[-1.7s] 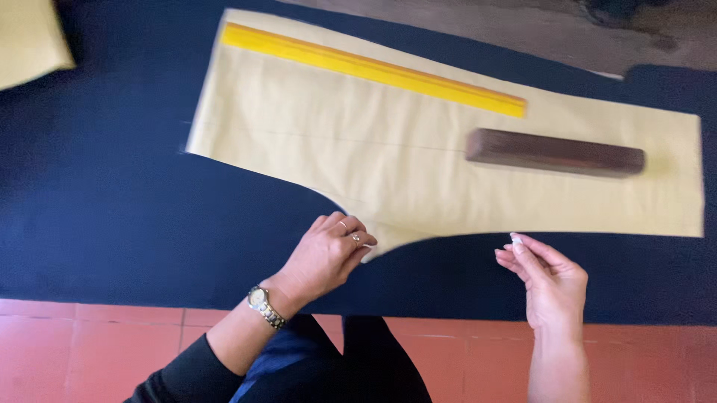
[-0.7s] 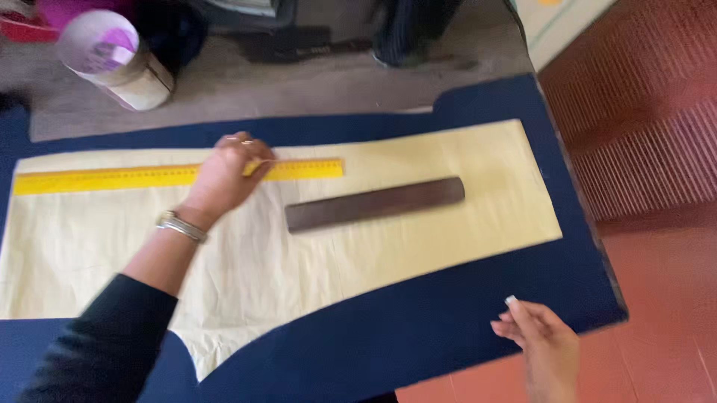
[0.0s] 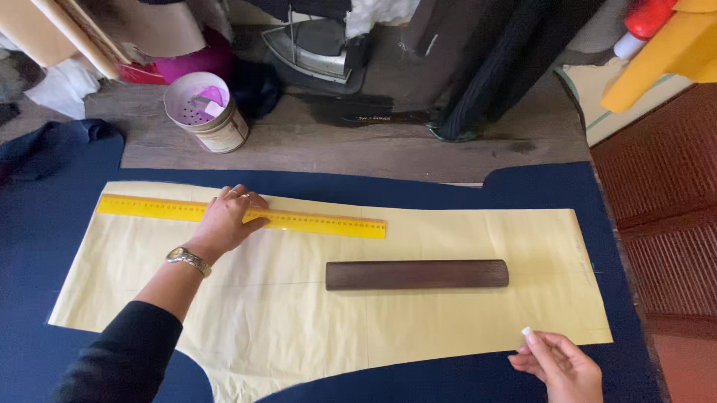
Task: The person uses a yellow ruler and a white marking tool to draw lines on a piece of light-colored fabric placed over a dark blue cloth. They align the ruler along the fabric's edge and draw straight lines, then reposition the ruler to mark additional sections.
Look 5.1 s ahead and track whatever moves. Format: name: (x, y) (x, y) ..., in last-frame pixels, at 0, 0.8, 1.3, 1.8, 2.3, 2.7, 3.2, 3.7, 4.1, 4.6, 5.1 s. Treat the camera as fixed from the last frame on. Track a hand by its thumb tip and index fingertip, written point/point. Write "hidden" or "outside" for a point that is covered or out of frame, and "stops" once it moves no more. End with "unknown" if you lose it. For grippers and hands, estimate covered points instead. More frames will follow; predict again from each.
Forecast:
small white tailor's chalk: (528, 332) (255, 189) (242, 188) (244, 192) (245, 192) (254, 193) (252, 193) (263, 194) (262, 195) (290, 192) (303, 198)
left hand: (266, 220)/(266, 209) (279, 228)/(262, 205) (277, 227)/(263, 207) (278, 227)/(266, 206) (277, 226)/(266, 206) (278, 227)/(267, 204) (277, 226)/(271, 203) (276, 226)/(276, 206) (276, 226)/(279, 206) (276, 222)/(282, 205) (289, 220)/(290, 221)
right hand: (529, 337)/(527, 339) (258, 188)/(259, 189) (247, 186)/(248, 189) (248, 188)/(249, 191) (248, 190)/(248, 191) (257, 191)/(258, 192) (256, 192)/(257, 193) (267, 192)/(266, 193) (264, 194)/(268, 194) (297, 192)/(297, 193) (305, 194)/(300, 198)

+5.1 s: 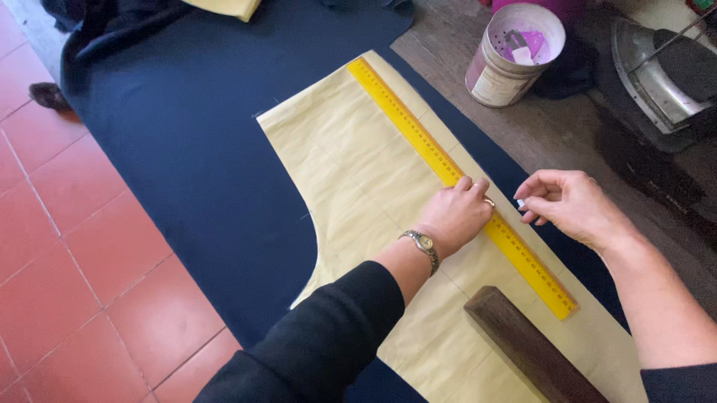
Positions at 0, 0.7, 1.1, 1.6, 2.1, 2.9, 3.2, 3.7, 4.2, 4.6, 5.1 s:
small white tailor's chalk: (521, 204) (506, 188) (512, 188) (514, 187) (511, 187) (513, 185) (511, 181) (504, 170) (498, 174) (499, 178) (501, 186)
left hand: (484, 210)/(480, 210) (488, 225)/(491, 209) (490, 226)/(492, 211) (491, 216)/(491, 210) (486, 228)/(492, 209) (486, 224)/(491, 210) (486, 213)/(486, 209) (482, 214)/(480, 204) stops
right hand: (526, 202)/(518, 201) (506, 191)/(503, 185) (511, 189)/(519, 191) (515, 187)/(519, 187) (512, 187)/(516, 189) (515, 184)/(518, 188) (513, 180)/(516, 182) (507, 171)/(509, 168) (505, 175)/(502, 174) (504, 179)/(500, 180) (503, 186)/(503, 187)

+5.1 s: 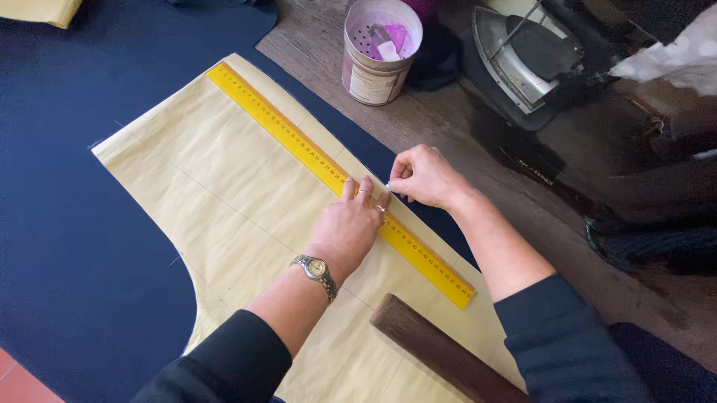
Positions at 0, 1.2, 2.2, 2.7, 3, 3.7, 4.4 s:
small white tailor's chalk: (389, 187) (406, 200) (425, 212) (416, 209) (414, 208) (424, 219) (440, 232)
left hand: (377, 224)/(384, 204) (367, 223)/(393, 207) (379, 219)/(389, 216) (399, 251)/(415, 240) (398, 255)/(422, 243) (405, 258)/(428, 245) (409, 262)/(431, 248)
right hand: (390, 187)/(391, 188) (407, 201)/(409, 203) (428, 214)/(427, 215) (418, 211)/(418, 211) (417, 207)/(419, 208) (428, 219)/(430, 220) (444, 233)/(445, 235)

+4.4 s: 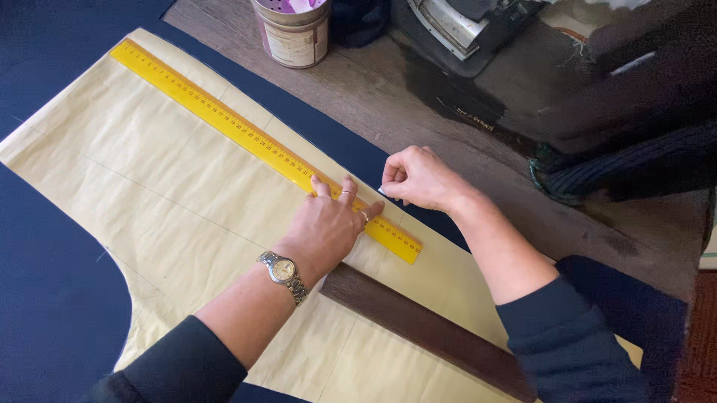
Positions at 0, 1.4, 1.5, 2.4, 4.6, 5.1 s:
small white tailor's chalk: (381, 190) (393, 199) (393, 198) (412, 211) hidden outside
left hand: (353, 225)/(376, 209) (419, 252)/(404, 225) (423, 252)/(406, 224) (427, 258)/(416, 228) (431, 260)/(426, 228) (420, 355)/(452, 306)
right hand: (384, 191)/(386, 193) (398, 198)/(399, 201) (396, 198)/(398, 199) (417, 210)/(419, 211) outside outside

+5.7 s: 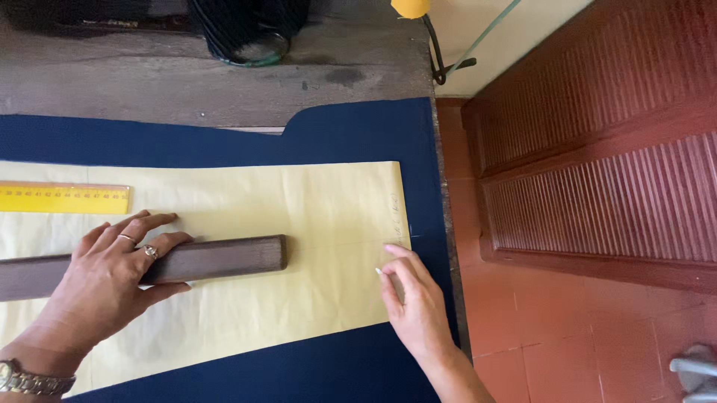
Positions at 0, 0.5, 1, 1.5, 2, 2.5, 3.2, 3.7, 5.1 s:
small white tailor's chalk: (379, 271) (249, 173) (119, 162) (123, 166) (138, 169) (146, 167) (170, 173) (183, 166) (224, 167)
left hand: (185, 287)/(182, 236) (144, 212)/(128, 192) (168, 207)/(147, 182) (179, 208)/(165, 180) (182, 209)/(167, 179) (189, 212)/(179, 180) (189, 211)/(182, 181) (227, 206)/(208, 182) (265, 215)/(253, 176)
right hand: (385, 274)/(385, 278) (253, 179)/(255, 178) (124, 158)/(126, 160) (119, 164)/(128, 161) (139, 163)/(145, 166) (147, 160)/(155, 162) (171, 168)/(178, 167) (186, 162)/(191, 163) (229, 163)/(233, 165)

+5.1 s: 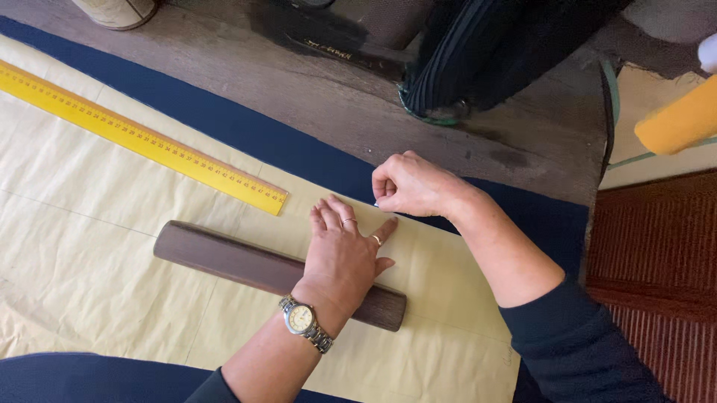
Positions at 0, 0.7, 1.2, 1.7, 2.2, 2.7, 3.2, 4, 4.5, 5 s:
small white tailor's chalk: (376, 205) (418, 214) (412, 214) (429, 223) (454, 227) (452, 231) (498, 241) (489, 243) (512, 248) (520, 252)
left hand: (391, 262)/(391, 220) (418, 273)/(406, 232) (418, 262)/(418, 229) (430, 265)/(435, 232) (454, 277)/(447, 245) (462, 278)/(479, 250) (475, 283)/(482, 254) (482, 284)/(498, 262) (492, 281)/(508, 263) (494, 278)/(504, 267)
right hand: (382, 204)/(384, 206) (425, 213)/(427, 216) (421, 213)/(419, 217) (437, 224)/(439, 226) (462, 225)/(466, 232) (456, 230)/(462, 235) (506, 243)/(506, 246) (498, 242)/(496, 246) (524, 251)/(520, 253) (529, 252)/(526, 256)

